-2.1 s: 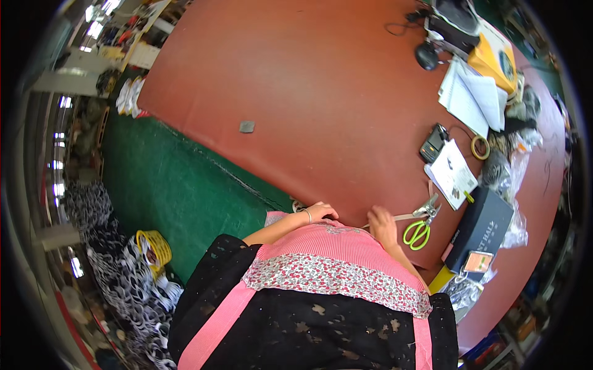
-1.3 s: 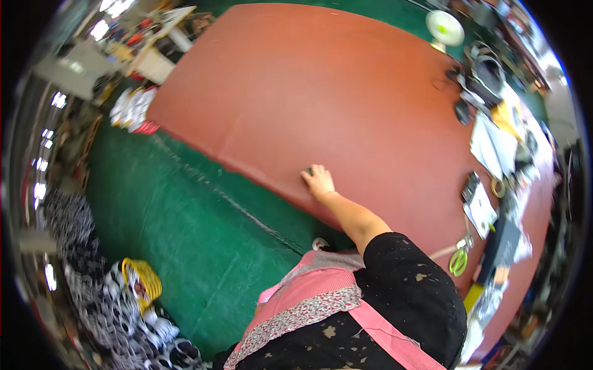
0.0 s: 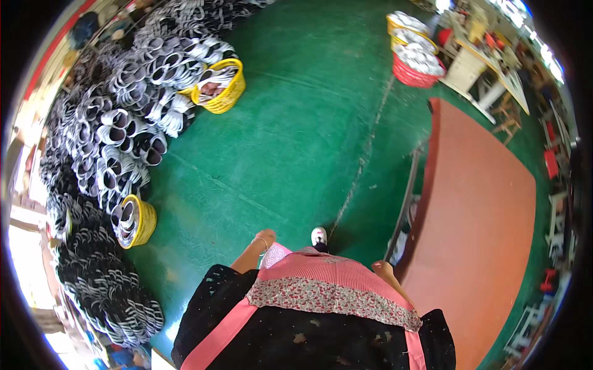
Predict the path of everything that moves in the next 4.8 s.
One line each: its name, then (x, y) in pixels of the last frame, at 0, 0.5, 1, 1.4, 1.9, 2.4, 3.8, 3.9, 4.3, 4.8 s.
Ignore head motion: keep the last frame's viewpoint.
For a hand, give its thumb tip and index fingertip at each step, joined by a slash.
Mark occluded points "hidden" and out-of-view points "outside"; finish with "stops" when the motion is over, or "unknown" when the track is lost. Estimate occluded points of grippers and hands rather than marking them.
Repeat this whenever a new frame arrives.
red plastic basket: (417, 68) (417, 68) (417, 68) (417, 68) (417, 68) (420, 65) (414, 56) (415, 54) (433, 41) (449, 48)
pile of white shoe uppers: (420, 58) (420, 58) (420, 58) (420, 58) (420, 58) (417, 69) (411, 61) (412, 57) (426, 44) (438, 53)
white shoe upper: hidden hidden hidden hidden (413, 53) (400, 68) (408, 67) (408, 64) (421, 54) (443, 60)
left hand: (275, 236)/(274, 235) (269, 183)/(269, 186) (306, 96)/(304, 100) (317, 57)/(314, 59) (375, 46)/(375, 46) (396, 78)/(393, 80) (381, 53)/(382, 58) (379, 48)/(379, 54) (398, 14)/(399, 24) (431, 18)/(430, 24)
right hand: (372, 266)/(374, 264) (375, 195)/(376, 198) (398, 96)/(398, 100) (394, 99)/(393, 104) (423, 93)/(421, 97) (446, 93)/(446, 96) (435, 84)/(430, 88) (438, 82)/(429, 85) (450, 69)/(442, 73) (457, 70)/(448, 75)

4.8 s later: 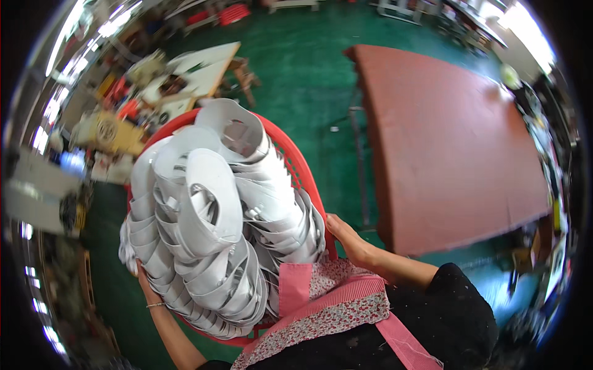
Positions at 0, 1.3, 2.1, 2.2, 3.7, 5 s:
red plastic basket: (232, 227) (239, 185) (223, 199) (223, 200) (345, 125) (296, 140)
pile of white shoe uppers: (222, 227) (237, 183) (223, 198) (224, 199) (409, 147) (423, 146)
white shoe upper: (212, 199) (235, 172) (220, 126) (221, 124) hidden hidden
left hand: (136, 257)/(149, 249) (149, 213)/(166, 200) (136, 231)/(151, 225) (136, 233)/(151, 228) (423, 127)/(417, 105) (373, 152)/(374, 128)
right hand: (330, 212)/(316, 218) (315, 234)/(322, 221) (214, 121)/(215, 108) (207, 117)/(209, 104) (439, 124)/(432, 121) (469, 190)/(478, 172)

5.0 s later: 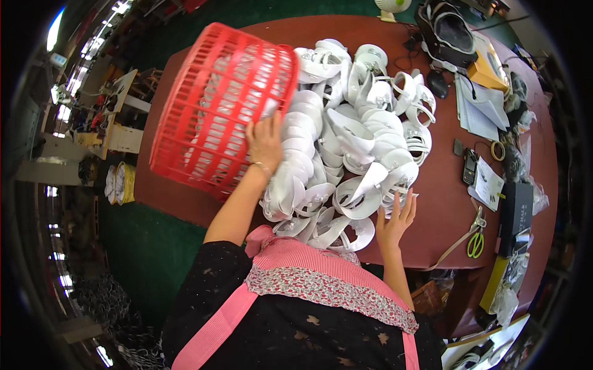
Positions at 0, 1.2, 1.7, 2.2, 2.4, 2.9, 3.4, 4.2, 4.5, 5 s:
red plastic basket: (222, 111) (152, 148) (143, 148) stops
pile of white shoe uppers: (347, 143) (239, 145) (262, 144) (256, 143) (262, 141) (233, 146) stops
left hand: (275, 133)/(276, 113) (116, 134)/(114, 123) (158, 187)/(152, 184) (264, 218)/(258, 194) (280, 202)/(270, 178) (216, 177)/(217, 171) (216, 157)/(215, 154) (213, 157)/(214, 155) stops
right hand: (384, 205)/(400, 190) (363, 197)/(382, 194) (344, 220)/(364, 225) (352, 193)/(356, 192) (363, 168)/(364, 170) (356, 207)/(365, 203) (216, 184)/(213, 169) (217, 189)/(211, 173) stops

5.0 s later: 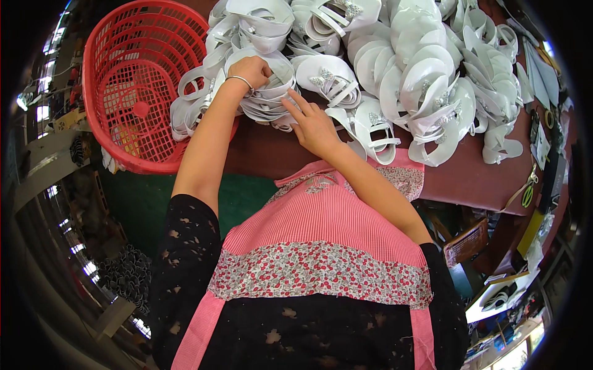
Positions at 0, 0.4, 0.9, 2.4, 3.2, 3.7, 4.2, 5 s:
red plastic basket: (151, 88) (150, 95) (153, 94) (109, 155) (157, 202) (203, 225) (200, 205) (200, 188)
left hand: (267, 79)/(267, 74) (156, 158)/(126, 168) (124, 160)/(128, 152) (105, 197)/(97, 195) (175, 234)/(177, 227) (214, 237)/(214, 234) (208, 223)/(211, 221) (205, 212)/(208, 210)
right hand: (297, 125)/(287, 101) (282, 145)/(274, 126) (187, 167)/(191, 148) (151, 200)/(139, 186) (213, 138)/(197, 122) (207, 170)/(206, 155) (200, 167)/(204, 159) (244, 191)/(249, 185)

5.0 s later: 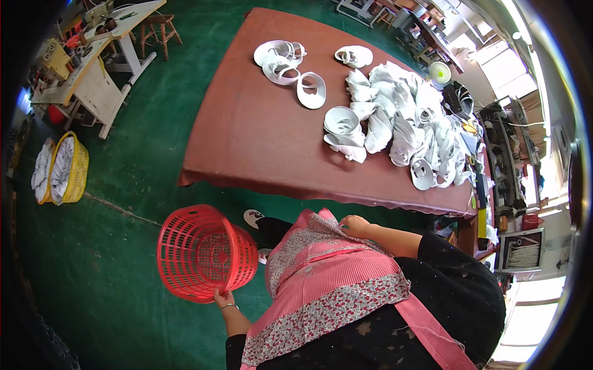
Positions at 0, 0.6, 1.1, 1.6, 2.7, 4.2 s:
red plastic basket: (207, 253) (219, 269) (260, 246) stops
white shoe upper with bow: (341, 122) (341, 122) (344, 124) (342, 149) (406, 109) (466, 164)
left hand: (212, 287)/(216, 285) (201, 264)/(203, 263) (331, 183)/(326, 180) (350, 175)/(338, 172) (408, 99)/(409, 109) (472, 161)/(473, 165)
right hand: (341, 230)/(340, 226) (340, 229)/(339, 226) (348, 144)/(350, 134) (356, 160)/(349, 158) (392, 177)/(384, 178) (462, 204)/(460, 204)

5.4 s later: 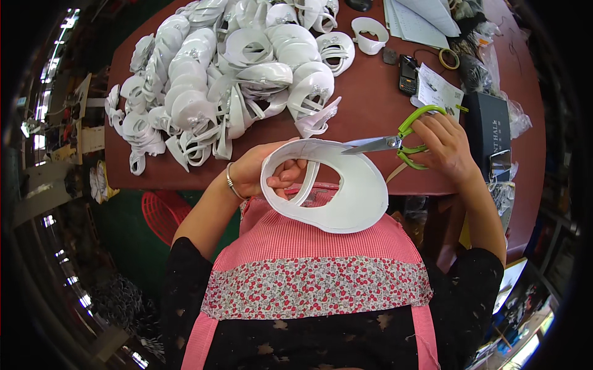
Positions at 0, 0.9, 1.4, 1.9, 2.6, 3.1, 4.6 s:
white shoe upper with bow: (324, 185) (340, 142) (328, 120) (338, 126) (327, 147) (310, 140) (331, 150)
green-handled scissors: (400, 142) (404, 155) stops
left hand: (292, 137)/(303, 163) (288, 121)/(305, 139) (328, 169)/(315, 164) (322, 170)/(307, 143) (306, 146)/(322, 143) (298, 142)/(309, 143) (326, 148)/(323, 143)
right hand: (413, 149)/(416, 124) (413, 139)/(411, 132) (332, 148)/(328, 140) (378, 114)/(362, 110) (361, 124)/(361, 118) (377, 127)/(370, 130) (333, 186)/(333, 176)

